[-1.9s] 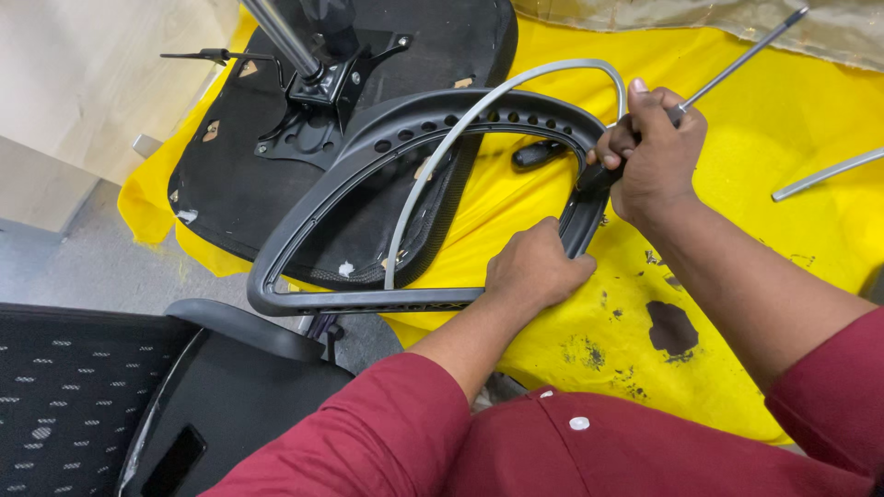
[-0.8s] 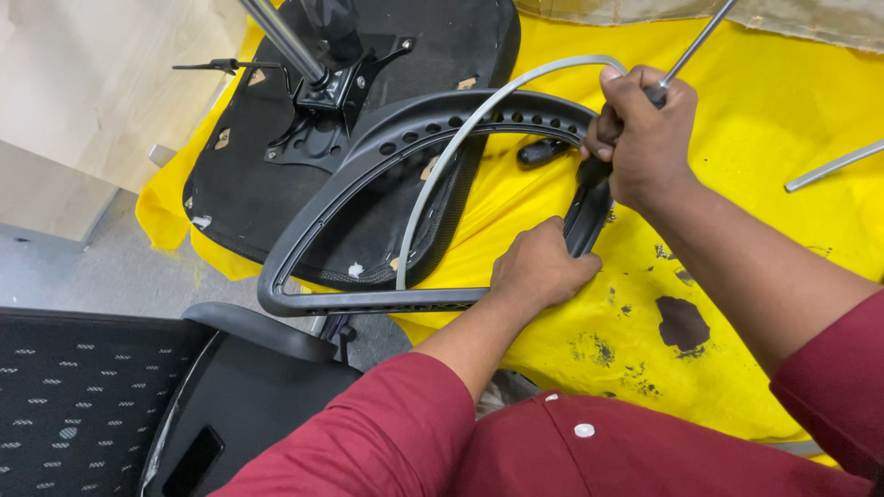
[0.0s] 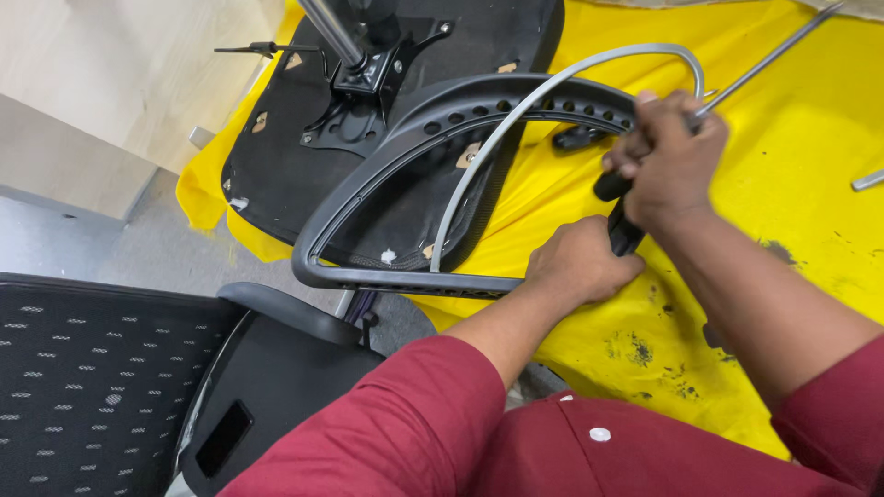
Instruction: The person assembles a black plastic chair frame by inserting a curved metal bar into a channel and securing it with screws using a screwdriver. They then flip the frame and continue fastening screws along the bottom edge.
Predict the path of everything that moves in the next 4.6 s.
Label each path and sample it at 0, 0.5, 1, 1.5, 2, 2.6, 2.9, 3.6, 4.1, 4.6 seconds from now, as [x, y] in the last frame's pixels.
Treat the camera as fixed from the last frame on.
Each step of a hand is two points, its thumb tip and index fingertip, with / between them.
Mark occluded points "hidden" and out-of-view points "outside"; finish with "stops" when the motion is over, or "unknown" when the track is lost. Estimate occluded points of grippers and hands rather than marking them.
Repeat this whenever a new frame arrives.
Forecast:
black plastic chair frame: [467, 105] [468, 109] [476, 104] [478, 109] [478, 107] [475, 104] [474, 103] [448, 110] [435, 117] [437, 114]
curved silver metal bar: [552, 81] [552, 81] [552, 81] [552, 81] [552, 81] [552, 81] [552, 81] [552, 81] [540, 89] [602, 35]
black-handled Phillips screwdriver: [695, 119] [823, 65] [797, 116] [719, 136] [759, 133] [715, 212] [770, 185] [775, 205] stops
black-handled flathead screwdriver: [588, 135] [588, 135] [588, 135] [588, 135] [588, 135] [588, 135] [588, 135] [588, 135] [567, 148] [692, 71]
left hand: [634, 268]/[604, 252] [633, 263]/[596, 247] [635, 267]/[602, 254] [639, 270]/[608, 258] [636, 270]/[603, 256] [631, 267]/[605, 197] [626, 264]/[601, 199] [622, 276]/[595, 210] stops
right hand: [638, 98]/[652, 135] [725, 52]/[729, 105] [712, 99]/[720, 133] [658, 109]/[666, 141] [683, 107]/[691, 136] [666, 224]/[667, 203] [735, 200]/[770, 155] [606, 91]/[627, 87] [613, 78]/[623, 115] [727, 56]/[732, 51]

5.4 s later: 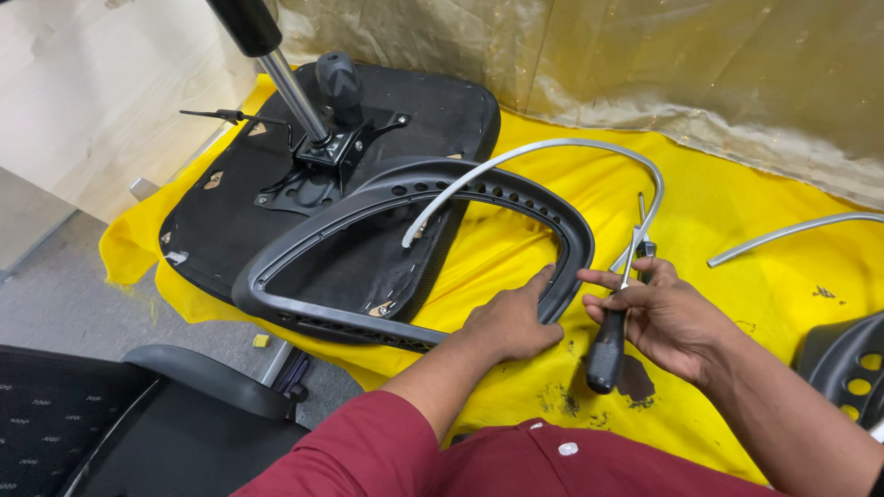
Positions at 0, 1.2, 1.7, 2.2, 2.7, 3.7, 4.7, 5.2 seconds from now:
black plastic chair frame: [414, 181] [451, 182] [452, 181] [452, 183] [451, 182] [455, 181] stops
black-handled flathead screwdriver: [616, 311] [684, 322] [688, 284] [684, 285] [687, 288] [694, 333] stops
left hand: [554, 337]/[546, 264] [575, 324]/[547, 294] [574, 324]/[549, 298] [575, 325]/[549, 299] [573, 323]/[548, 297] stops
right hand: [614, 298]/[629, 254] [643, 314]/[619, 309] [650, 281]/[625, 282] [652, 278]/[623, 285] [654, 280]/[623, 287] [649, 330]/[614, 313] [637, 330]/[602, 318] [643, 328]/[610, 316]

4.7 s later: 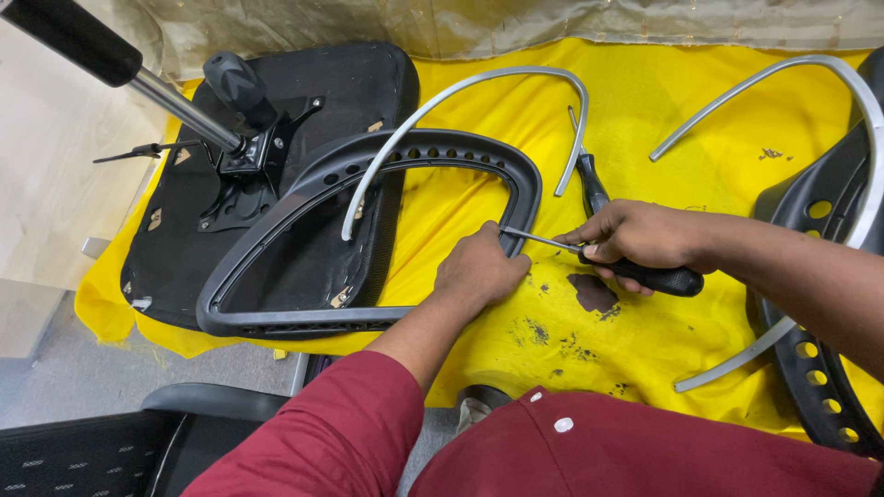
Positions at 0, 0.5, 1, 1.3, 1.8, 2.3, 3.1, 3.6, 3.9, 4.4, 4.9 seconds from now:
black-handled flathead screwdriver: [594, 254] [591, 251] [587, 255] [582, 257] [578, 269] [587, 265] [573, 250] [575, 249] [572, 245] [586, 246] [555, 200]
left hand: [522, 265]/[491, 236] [522, 263]/[493, 242] [517, 241]/[493, 231] [493, 235]/[498, 235] [497, 234]/[507, 231] [499, 230]/[513, 235] [499, 233]/[516, 232] [498, 234]/[514, 235] [498, 231]/[513, 234] [483, 226]/[484, 220] [525, 190]/[516, 176]
right hand: [580, 254]/[548, 251] [585, 250]/[556, 247] [586, 260]/[561, 244] [582, 257]/[562, 241] [572, 265]/[557, 250] [578, 272]/[564, 256] [578, 276]/[564, 246] [585, 270]/[565, 244] [584, 267]/[562, 242] [583, 256]/[578, 232] [543, 197]/[551, 186]

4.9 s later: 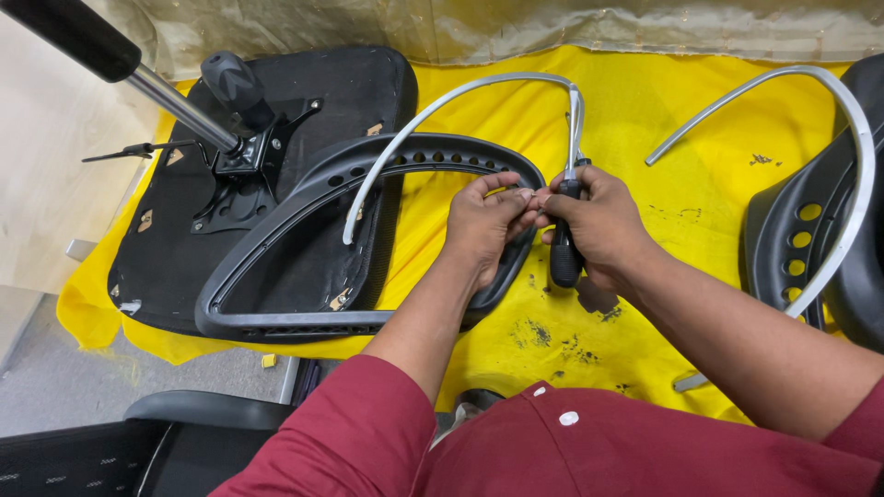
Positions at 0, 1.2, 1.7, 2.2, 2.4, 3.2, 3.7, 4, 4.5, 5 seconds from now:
curved silver metal bar: [481, 81] [481, 81] [481, 81] [481, 81] [459, 104] [391, 124] [387, 172] [390, 200] [382, 179] [382, 176]
black-handled flathead screwdriver: [569, 193] [563, 226] [556, 235] [577, 233] [560, 236] stops
left hand: [524, 191]/[516, 178] [484, 232]/[477, 223] [422, 224]/[408, 223] [343, 211]/[357, 209] [323, 217]/[344, 212] [196, 251]/[220, 248] [254, 256]/[244, 242] [229, 299]/[211, 280] [230, 297]/[221, 278] [234, 285]/[227, 272]
right hand: [543, 198]/[550, 187] [544, 221]/[550, 215] [541, 229]/[545, 229] [544, 227]/[592, 199] [540, 226]/[584, 183] [517, 214]/[538, 197] [497, 242]/[522, 213] [500, 246]/[515, 222] [502, 240]/[517, 209] [494, 245]/[511, 224]

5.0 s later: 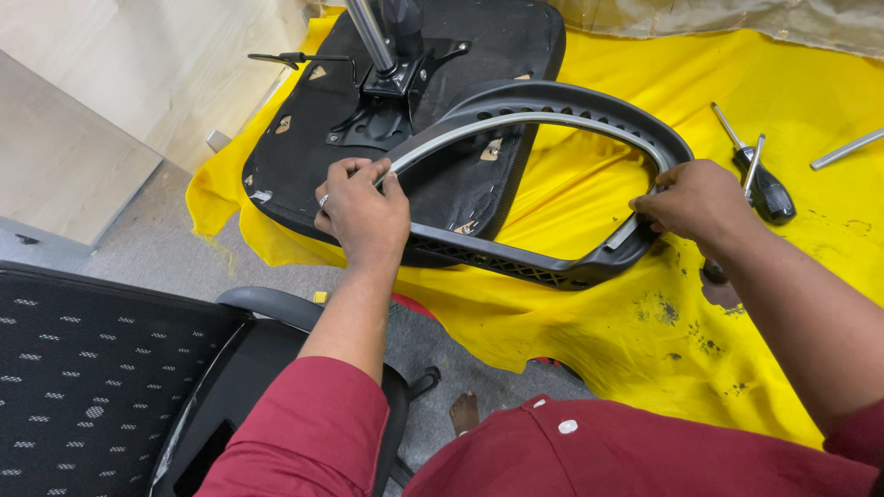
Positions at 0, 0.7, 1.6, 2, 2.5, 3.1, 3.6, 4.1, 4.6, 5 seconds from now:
curved silver metal bar: [541, 116] [549, 113] [555, 113] [555, 109] [572, 107] [569, 110] [570, 110] [571, 111] [575, 103] [575, 103]
left hand: [395, 182]/[389, 170] [396, 182]/[393, 166] [396, 182]/[392, 165] [421, 190]/[405, 153] [649, 217]/[631, 224] [647, 216]/[630, 225] [650, 217]/[631, 223] [651, 221]/[628, 227] [651, 206]/[635, 222] [652, 212]/[639, 224]
right hand: [639, 209]/[658, 193] [623, 229]/[659, 214] [610, 247]/[651, 216] [619, 224]/[646, 193] [646, 221]/[650, 190] [645, 212]/[670, 165] [656, 213]/[659, 156] [651, 215]/[666, 195] [650, 205]/[655, 185] [659, 194]/[657, 172]

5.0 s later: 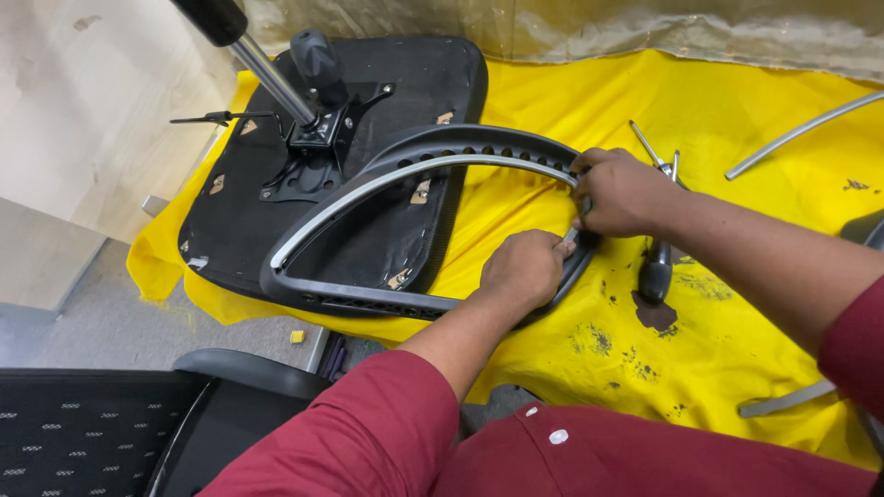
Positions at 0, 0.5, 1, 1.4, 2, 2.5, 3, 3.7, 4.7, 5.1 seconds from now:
black plastic chair frame: [437, 148] [428, 159] [430, 160] [429, 156] [408, 165] [405, 164] [402, 166] [404, 163] [405, 168] [411, 157]
curved silver metal bar: [472, 159] [461, 173] [462, 173] [462, 169] [439, 174] [433, 172] [432, 173] [434, 172] [431, 179] [442, 169]
left hand: [569, 246]/[563, 256] [411, 190]/[421, 172] [412, 187]/[413, 186] [406, 205]/[407, 175] [299, 263]/[299, 259] [283, 253]/[281, 262] [290, 263]/[282, 243] [357, 251]/[338, 213] [403, 262]/[361, 200] [471, 246]/[442, 194]
right hand: [579, 224]/[575, 202] [493, 191]/[477, 169] [501, 205]/[480, 167] [516, 192]/[497, 157] [492, 202]/[496, 165] [496, 208]/[495, 161] [499, 210]/[494, 159] [486, 221]/[488, 157] [454, 216]/[453, 167] [539, 201]/[549, 167]

